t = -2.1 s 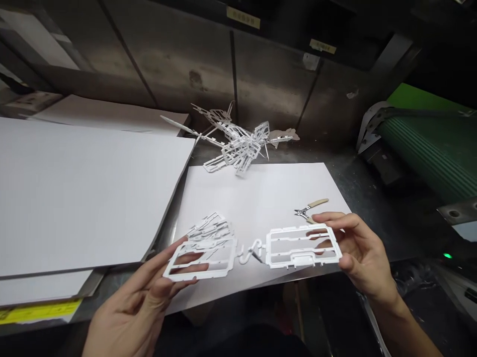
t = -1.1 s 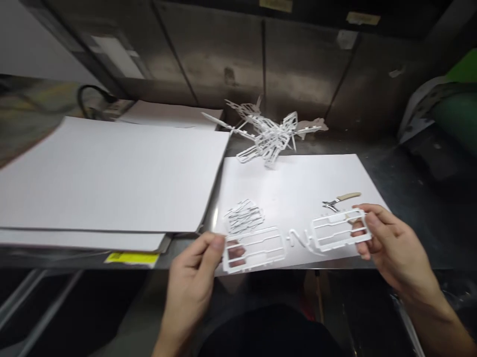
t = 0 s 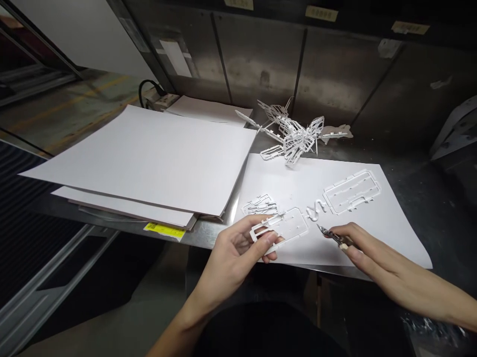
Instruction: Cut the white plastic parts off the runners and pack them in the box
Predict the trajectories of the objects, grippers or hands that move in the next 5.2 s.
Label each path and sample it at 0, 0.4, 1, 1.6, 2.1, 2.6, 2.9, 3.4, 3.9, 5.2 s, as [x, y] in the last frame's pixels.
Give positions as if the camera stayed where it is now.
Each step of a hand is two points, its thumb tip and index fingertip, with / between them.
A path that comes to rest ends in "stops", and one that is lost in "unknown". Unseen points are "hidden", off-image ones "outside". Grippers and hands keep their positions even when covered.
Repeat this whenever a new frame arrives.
cutting pliers with beige handles: [335, 237] [327, 240] [324, 240] [320, 236] [328, 197] [375, 156] [364, 184] [324, 227] [325, 231] [321, 232]
white plastic frame: [280, 229] [284, 233] [286, 241] [292, 242] [274, 219] hidden hidden hidden hidden hidden
white plastic frame: [352, 191] [353, 198] [356, 205] [331, 209] [331, 209] [312, 217] [310, 221] [297, 224] [302, 230] [300, 231]
white S-shaped plastic runner: [317, 209] [319, 215] [323, 221] [321, 212] [321, 212] [325, 214] [331, 207] [322, 213] [325, 217] [323, 219]
left hand: [278, 233]/[272, 221] [281, 239]/[276, 225] [288, 243]/[283, 232] [297, 248]/[296, 220] [285, 225]/[275, 199] [302, 226]/[301, 197] [320, 237]/[311, 205] [295, 232]/[300, 205] [302, 240]/[309, 211] [302, 241]/[306, 214]
right hand: [344, 255]/[328, 230] [331, 246]/[325, 258] [327, 248]/[335, 270] [322, 242]/[336, 263] [306, 207]/[316, 195] [344, 180]/[357, 167] [346, 185]/[352, 183] [330, 230]/[327, 248] [329, 234]/[335, 256] [324, 238]/[333, 253]

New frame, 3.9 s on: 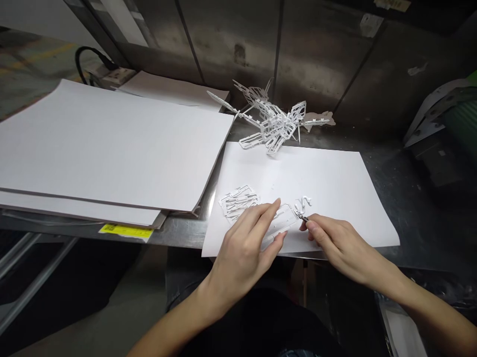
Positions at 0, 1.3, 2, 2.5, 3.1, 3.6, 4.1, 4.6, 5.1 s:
cutting pliers with beige handles: [305, 219] [302, 221] [340, 217] stops
white S-shaped plastic runner: [302, 206] [301, 208] [309, 203] outside hidden hidden hidden hidden hidden
stack of white plastic frames: [238, 202] [238, 202] [255, 204] [282, 217] [330, 241] [322, 271] [376, 342] [386, 347] [393, 346]
white plastic frame: hidden hidden hidden hidden hidden hidden outside [388, 343] [363, 308]
left hand: [280, 230]/[286, 201] [281, 231]/[284, 205] [255, 220]/[241, 189] unknown
right hand: [306, 223]/[313, 243] [303, 227]/[312, 241] [313, 207]/[303, 194] unknown

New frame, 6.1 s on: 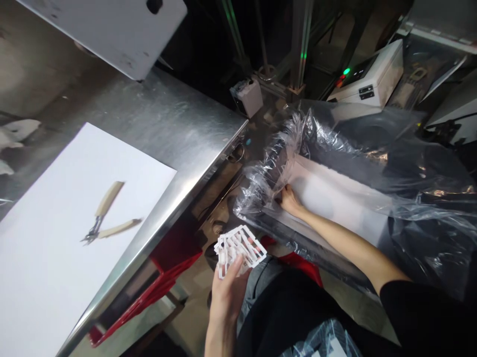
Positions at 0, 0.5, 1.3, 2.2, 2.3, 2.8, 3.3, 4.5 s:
stack of white plastic frames: [239, 250] [232, 255] [220, 260] [227, 259] [231, 258] [254, 244] [239, 255] [244, 263]
white plastic frame: hidden hidden hidden hidden hidden [267, 239] [304, 194] hidden
left hand: [240, 252]/[238, 235] [233, 257]/[231, 241] [223, 263]/[218, 244] [228, 264]/[227, 246] [231, 263]/[231, 245] [260, 248]/[257, 233] [222, 257]/[240, 240] [225, 266]/[243, 247]
right hand: [275, 197]/[277, 190] [276, 201]/[278, 192] [294, 182]/[297, 174] unknown

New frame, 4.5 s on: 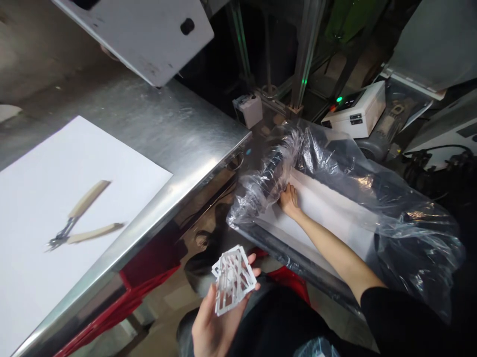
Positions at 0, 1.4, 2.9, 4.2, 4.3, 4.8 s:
stack of white plastic frames: [234, 278] [236, 268] [238, 265] [227, 268] [226, 271] [228, 276]
white plastic frame: hidden [244, 268] [244, 267] [296, 215] [302, 213] [290, 222]
left hand: [214, 280]/[234, 260] [239, 266]/[241, 253] [234, 264]/[240, 250] [229, 259]/[237, 248] [228, 263]/[235, 253] [232, 266]/[238, 260]
right hand: [276, 196]/[279, 190] [293, 206]/[290, 206] [271, 216]/[271, 208] [297, 216]/[295, 207] [301, 209]/[301, 207] [291, 220]/[291, 219]

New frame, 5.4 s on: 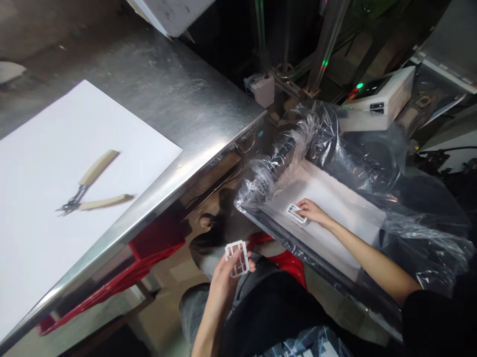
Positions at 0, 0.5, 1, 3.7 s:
white plastic frame: [297, 213] [289, 210] [280, 206] hidden
right hand: [294, 207]/[294, 207] [286, 208]/[285, 206] [277, 218]/[274, 209] unknown

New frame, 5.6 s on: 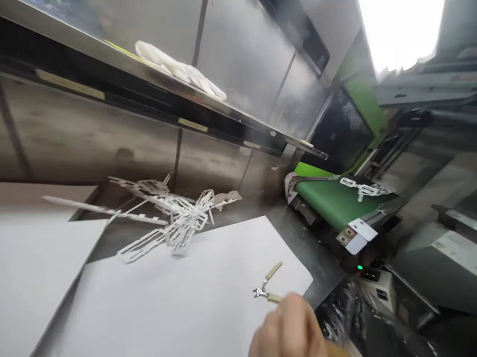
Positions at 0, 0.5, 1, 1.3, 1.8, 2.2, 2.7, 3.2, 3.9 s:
cutting pliers with beige handles: [268, 287] [268, 287] [272, 275] [277, 305] [268, 252] [268, 261] stops
white paper sheet: [186, 297] [186, 297] [233, 299] [235, 312] [238, 305] stops
pair of white plastic frames on a runner: hidden hidden hidden hidden [188, 216] [248, 230] [255, 229] [252, 236] [248, 234]
right hand: outside/[236, 339] [267, 268]/[255, 251] [274, 290]/[267, 258] [284, 309]/[272, 296] [259, 248]/[255, 237] [277, 232]/[278, 214] unknown

